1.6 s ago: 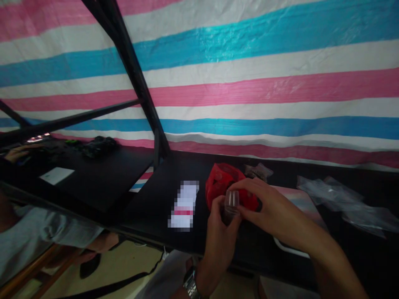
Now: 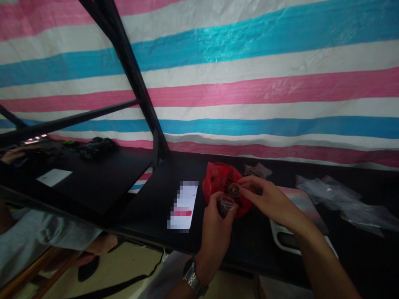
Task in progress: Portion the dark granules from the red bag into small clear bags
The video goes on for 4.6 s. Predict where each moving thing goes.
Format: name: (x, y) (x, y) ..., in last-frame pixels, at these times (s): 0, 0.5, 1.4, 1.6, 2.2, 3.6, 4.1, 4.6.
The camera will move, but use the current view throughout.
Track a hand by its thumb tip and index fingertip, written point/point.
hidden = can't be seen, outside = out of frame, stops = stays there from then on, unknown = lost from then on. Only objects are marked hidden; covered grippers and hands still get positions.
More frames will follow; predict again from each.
small clear zip bag: (227, 207) (229, 206) (222, 203) (220, 202) (236, 195) (243, 201) (240, 194) (247, 193)
left hand: (233, 204)/(226, 195) (234, 205)/(230, 190) (226, 202)/(218, 189) (226, 202)/(217, 187) (238, 197)/(224, 179) (242, 197)/(244, 198) (233, 194)/(238, 188) (236, 190)/(241, 185)
right hand: (238, 188)/(234, 185) (238, 197)/(228, 188) (231, 189)/(228, 182) (233, 186)/(230, 184) (245, 184)/(244, 189) (240, 182)/(237, 187) (245, 182)/(243, 184) (257, 187)/(253, 189)

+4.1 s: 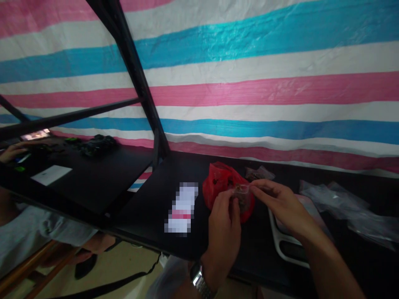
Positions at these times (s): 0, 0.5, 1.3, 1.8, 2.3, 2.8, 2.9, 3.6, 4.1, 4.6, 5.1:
red plastic bag of granules: (224, 184) (224, 184) (224, 184) (233, 190) (228, 192) (235, 197) (233, 197) (227, 191) stops
small clear zip bag: (242, 199) (249, 199) (259, 196) (305, 211) (305, 211) (305, 211) (305, 211) (305, 211) (308, 212) (261, 222) (222, 220)
left hand: (234, 198)/(240, 192) (237, 195)/(243, 190) (237, 194)/(241, 187) (227, 192)/(227, 186) (207, 197)/(213, 183) (206, 206)/(221, 201) (205, 206)/(219, 202) (283, 289)/(302, 297) (280, 254)/(300, 257) (262, 216)/(251, 202) (233, 210)/(226, 210)
right hand: (248, 186)/(245, 188) (260, 192)/(255, 194) (275, 188)/(269, 188) (310, 195)/(308, 194) (253, 190)/(244, 187) (266, 198)/(253, 183) (266, 196)/(253, 181) (320, 196)/(312, 196) (295, 189)/(290, 191) (252, 195)/(243, 197) (242, 192)/(233, 184)

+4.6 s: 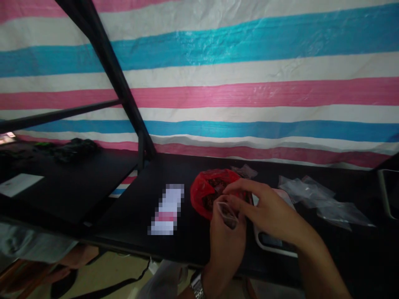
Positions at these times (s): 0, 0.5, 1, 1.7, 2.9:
small clear zip bag: (228, 214) (201, 216) (208, 205) (211, 202) (208, 202)
left hand: (242, 211)/(232, 199) (215, 208)/(209, 208) (217, 198)/(211, 196) (213, 200)/(213, 195) (209, 200)/(208, 194)
right hand: (229, 192)/(222, 194) (226, 190)/(217, 183) (232, 188)/(224, 181) (223, 194)/(209, 190) (220, 191)/(209, 188)

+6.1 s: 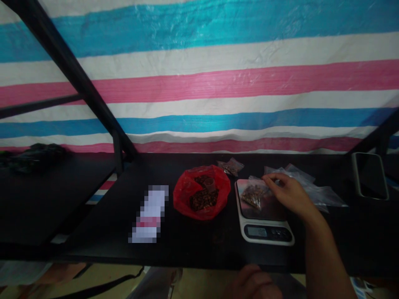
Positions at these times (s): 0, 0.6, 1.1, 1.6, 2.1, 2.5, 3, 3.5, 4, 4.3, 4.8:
small clear zip bag: (255, 195) (254, 194) (233, 211) (220, 203) (211, 198) (211, 198) (209, 200) (218, 194) (241, 169) stops
small clear zip bag: hidden hidden hidden hidden hidden hidden hidden hidden hidden (275, 176) (283, 174)
right hand: (264, 177)/(262, 181) (262, 181)/(261, 183) (236, 192)/(237, 190) (216, 190)/(221, 182) (215, 186)/(221, 175) (212, 187)/(215, 178) (209, 190)/(208, 180) (220, 178)/(218, 174) (252, 161)/(250, 159) (273, 178)/(274, 177) (285, 166)/(282, 170)

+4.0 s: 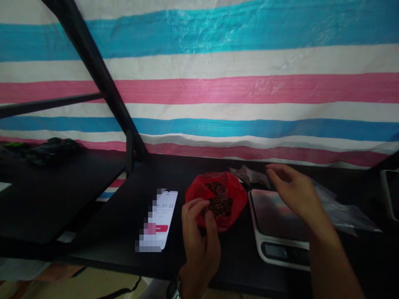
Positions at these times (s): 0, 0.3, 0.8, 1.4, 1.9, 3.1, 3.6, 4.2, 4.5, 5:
small clear scoop cup: (221, 192) (221, 192) (221, 192) hidden hidden (223, 192) (223, 202) (221, 203) (216, 205) (217, 201)
small clear zip bag: hidden (292, 188) (305, 188) (236, 198) (230, 194) (201, 217) (214, 229) (208, 228) (199, 222) (210, 218)
left hand: (206, 212)/(210, 204) (209, 213)/(214, 206) (222, 218)/(229, 214) (235, 202)/(222, 195) (227, 203)/(217, 197) (209, 210)/(201, 202) (216, 227)/(211, 214) (218, 222)/(213, 218) (211, 214)/(206, 212) (214, 218)/(207, 204)
right hand: (272, 172)/(268, 169) (290, 191)/(290, 189) (307, 180)/(303, 183) (233, 198)/(229, 194) (230, 205)/(228, 207) (229, 196)/(223, 188) (230, 204)/(217, 196) (225, 204)/(218, 195) (216, 211)/(209, 203) (224, 199)/(214, 193)

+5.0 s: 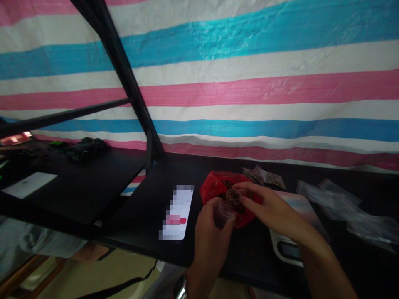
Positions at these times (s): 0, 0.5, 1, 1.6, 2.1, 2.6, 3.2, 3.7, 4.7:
small clear scoop cup: (233, 197) (232, 197) (229, 194) (233, 193) (233, 203) (232, 195) (223, 200) (229, 196) (225, 185)
small clear zip bag: (225, 213) (224, 210) (222, 211) (205, 212) (205, 213) (201, 211) (197, 204) (222, 210) (207, 208)
left hand: (229, 214)/(222, 201) (228, 211)/(222, 196) (225, 209)/(218, 199) (213, 199)/(210, 201) (216, 199)/(215, 205) (212, 198)/(206, 202) (207, 193)/(206, 196) (227, 208)/(223, 201) (214, 202)/(208, 197)
right hand: (240, 196)/(229, 189) (237, 203)/(226, 191) (235, 199)/(230, 182) (234, 194)/(229, 185) (238, 207)/(229, 199) (232, 196)/(229, 188) (222, 200)/(216, 197) (235, 194)/(228, 188) (229, 190)/(226, 177)

